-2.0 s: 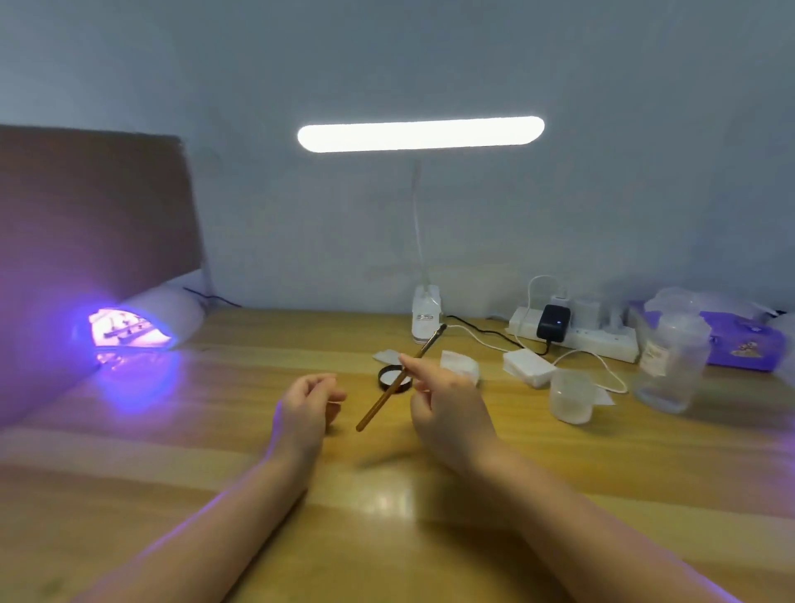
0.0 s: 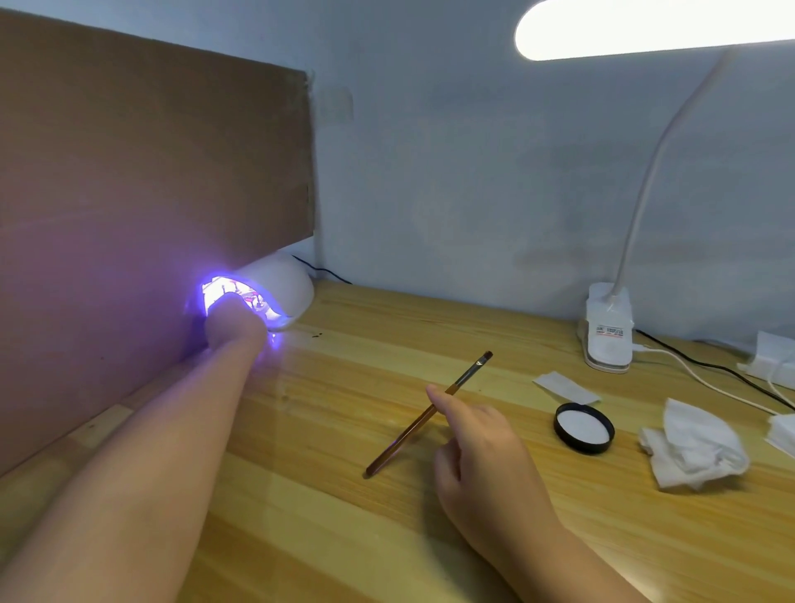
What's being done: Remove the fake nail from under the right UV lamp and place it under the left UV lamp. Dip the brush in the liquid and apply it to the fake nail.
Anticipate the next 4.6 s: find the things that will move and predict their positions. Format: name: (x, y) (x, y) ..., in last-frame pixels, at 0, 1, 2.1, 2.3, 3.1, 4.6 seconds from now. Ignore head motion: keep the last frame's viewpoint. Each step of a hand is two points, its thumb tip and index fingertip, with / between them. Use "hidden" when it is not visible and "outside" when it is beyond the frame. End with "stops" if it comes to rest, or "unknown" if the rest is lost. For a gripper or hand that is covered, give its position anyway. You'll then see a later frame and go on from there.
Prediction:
brown-handled nail brush: (430, 413) (514, 408) outside outside outside outside
wooden nail stand holder: hidden (334, 335) outside outside outside outside
left hand: (241, 314)/(233, 307) (312, 346)/(283, 321) outside outside outside outside
right hand: (449, 448)/(424, 383) (519, 394)/(484, 336) outside outside outside outside

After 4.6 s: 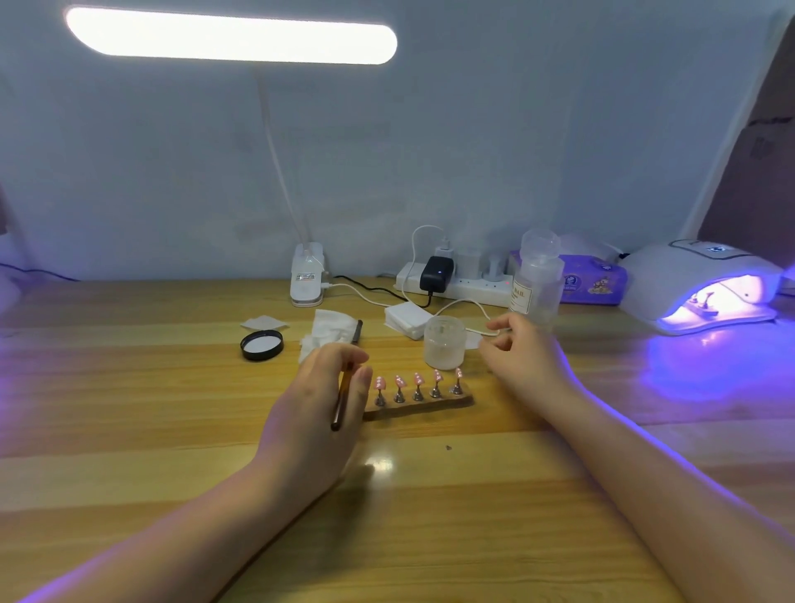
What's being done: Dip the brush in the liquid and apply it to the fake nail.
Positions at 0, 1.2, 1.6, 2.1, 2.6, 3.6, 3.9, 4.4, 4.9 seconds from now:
brown-handled nail brush: (347, 374) (337, 366) (321, 360) (314, 361) (328, 373) (351, 403) (346, 459) stops
small translucent jar: (443, 343) (446, 342) (431, 347) (415, 351) stops
crumpled white tissue: (328, 332) (328, 332) (328, 332) (328, 332) (328, 332) (328, 332) (333, 331) (333, 300) (419, 347)
left hand: (370, 374)/(371, 360) (368, 363)/(384, 354) (350, 356)/(368, 349) (345, 351)/(362, 347) (368, 365)/(376, 357) (323, 423)/(363, 407) (313, 350)/(326, 333) (335, 298)/(325, 304) (429, 359)/(422, 331)
right hand: (479, 340)/(485, 323) (433, 366)/(467, 305) (443, 354)/(459, 312) (469, 326)/(481, 319) (478, 340)/(468, 353) (438, 365)/(419, 351) (436, 360)/(417, 351) (483, 290)/(432, 287) (488, 287)/(415, 304)

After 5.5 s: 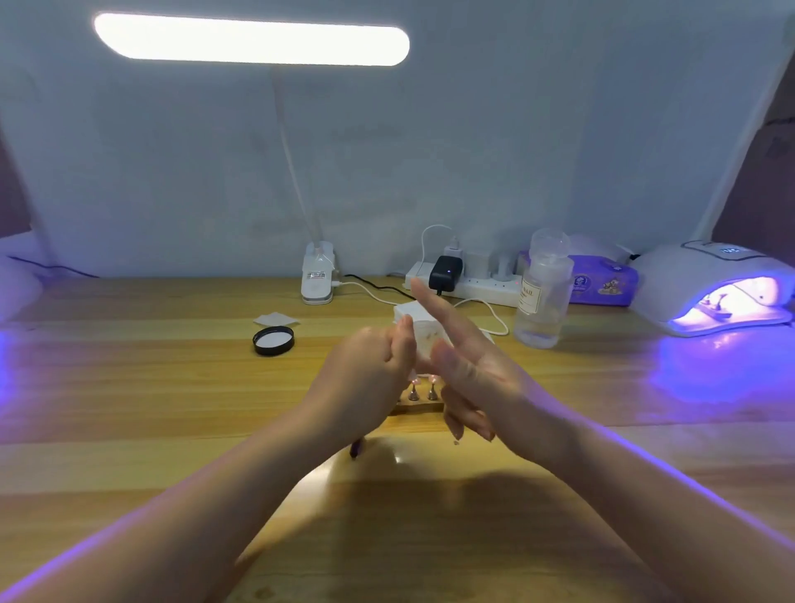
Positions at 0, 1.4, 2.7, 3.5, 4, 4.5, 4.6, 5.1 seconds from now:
brown-handled nail brush: (356, 446) (356, 446) (356, 446) (367, 403) (355, 345) (367, 319) (327, 288) (408, 279)
wooden nail stand holder: (424, 404) (424, 404) (424, 404) (431, 402) (460, 397) stops
crumpled white tissue: hidden (428, 397) (409, 387) (308, 340) stops
pink fake nail on metal peg: (393, 386) (393, 386) (393, 386) (393, 386) (423, 381) stops
pink fake nail on metal peg: (414, 390) (414, 390) (414, 390) (414, 390) (441, 381) stops
left hand: (411, 311)/(407, 373) (427, 330)/(417, 388) (419, 356)/(405, 401) (375, 375)/(353, 391) (351, 348)/(339, 363) (385, 312)/(374, 295) (370, 279)/(372, 287) (413, 273)/(412, 290)
right hand: (435, 325)/(405, 273) (408, 458)/(398, 426) (406, 387)/(426, 325) (469, 411)/(475, 392) (500, 403)/(501, 386) stops

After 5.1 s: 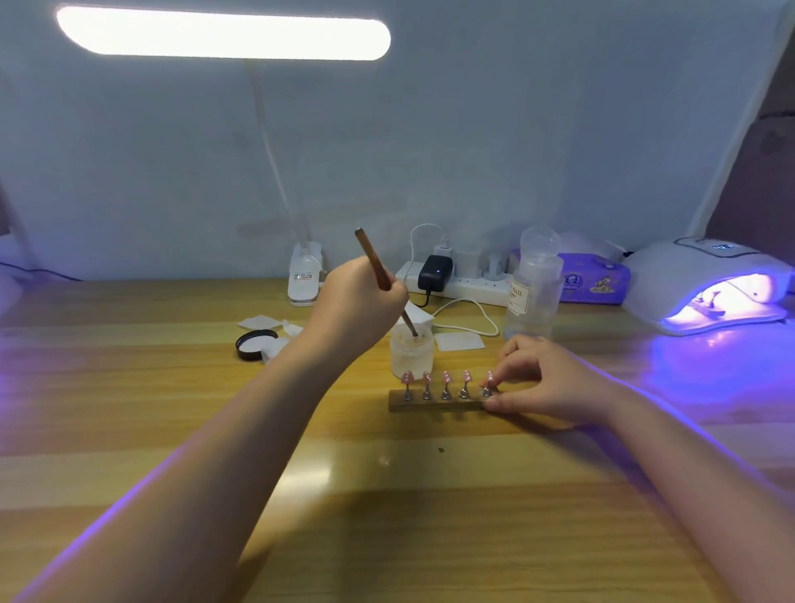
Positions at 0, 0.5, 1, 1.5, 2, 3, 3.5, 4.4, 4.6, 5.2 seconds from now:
brown-handled nail brush: (386, 282) (399, 302) (387, 290) (369, 287) (366, 256) (356, 391) (355, 402) (327, 424) (332, 427) (324, 443)
pink fake nail on metal peg: (407, 385) (407, 385) (407, 385) (407, 385) (407, 385) (409, 384) (414, 384) (432, 353) (431, 352) (428, 357)
left hand: (398, 275)/(397, 292) (416, 300)/(409, 311) (402, 275)/(396, 298) (370, 273)/(380, 298) (388, 243)/(389, 260) (389, 385)/(375, 358) (398, 400)/(385, 368) (371, 387)/(385, 372) (376, 388)/(389, 374) (372, 397)/(391, 390)
right hand: (483, 408)/(484, 389) (483, 409)/(483, 391) (482, 408)/(483, 389) (482, 408)/(482, 388) (482, 406)/(482, 387) (407, 393)/(409, 389) (402, 387)/(404, 381) (427, 359)/(426, 361) (431, 359)/(427, 357) (431, 368)/(426, 359)

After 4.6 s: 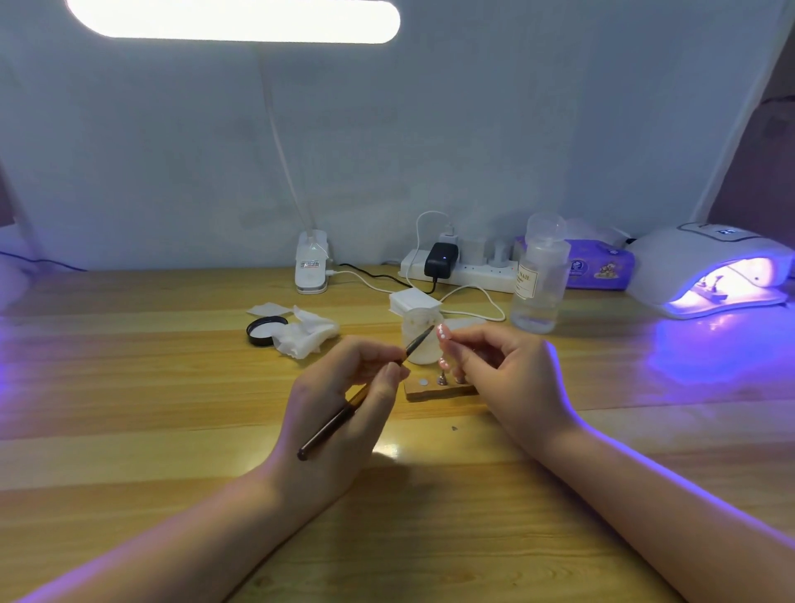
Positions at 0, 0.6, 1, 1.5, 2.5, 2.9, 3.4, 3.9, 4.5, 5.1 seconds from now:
brown-handled nail brush: (366, 392) (360, 405) (363, 400) (361, 404) (354, 376) (360, 394) (358, 404) (356, 401) (354, 382) (351, 389)
left hand: (393, 366)/(406, 352) (390, 374)/(408, 367) (394, 375)/(414, 365) (390, 377)/(413, 369) (377, 351)/(395, 344) (390, 372)/(411, 363) (390, 377)/(411, 368) (390, 372)/(410, 371) (376, 352)/(403, 351) (378, 362)/(402, 360)

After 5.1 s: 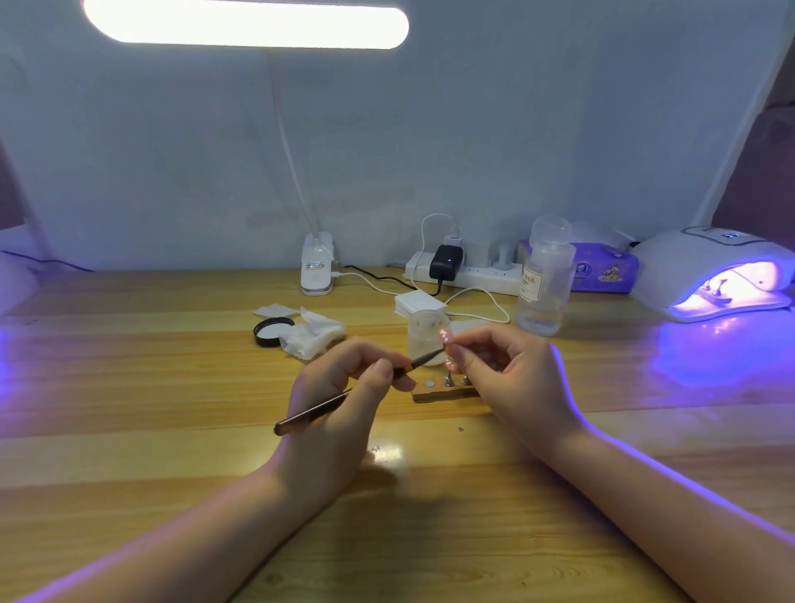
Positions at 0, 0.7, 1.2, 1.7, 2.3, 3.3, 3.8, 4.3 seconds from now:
brown-handled nail brush: (360, 389) (362, 375) (358, 366) (363, 371) (362, 374) (381, 392) (377, 405) (373, 403)
pink fake nail on metal peg: (446, 338) (450, 336) (430, 359) (428, 370) stops
pink fake nail on metal peg: (448, 373) (448, 373) hidden hidden (449, 368) (454, 343) stops
left hand: (388, 363)/(410, 361) (388, 348)/(408, 350) (390, 347)/(392, 332) (396, 347)/(398, 334) (389, 352)/(400, 341) (407, 366)/(420, 348) (412, 380)/(431, 375) (405, 376)/(424, 371)
right hand: (447, 351)/(443, 343) (446, 347)/(446, 342) (426, 363)/(437, 381) (418, 374)/(428, 384) (438, 368)/(449, 377) (450, 346)/(451, 348) (452, 348)/(450, 342) (455, 346)/(452, 340)

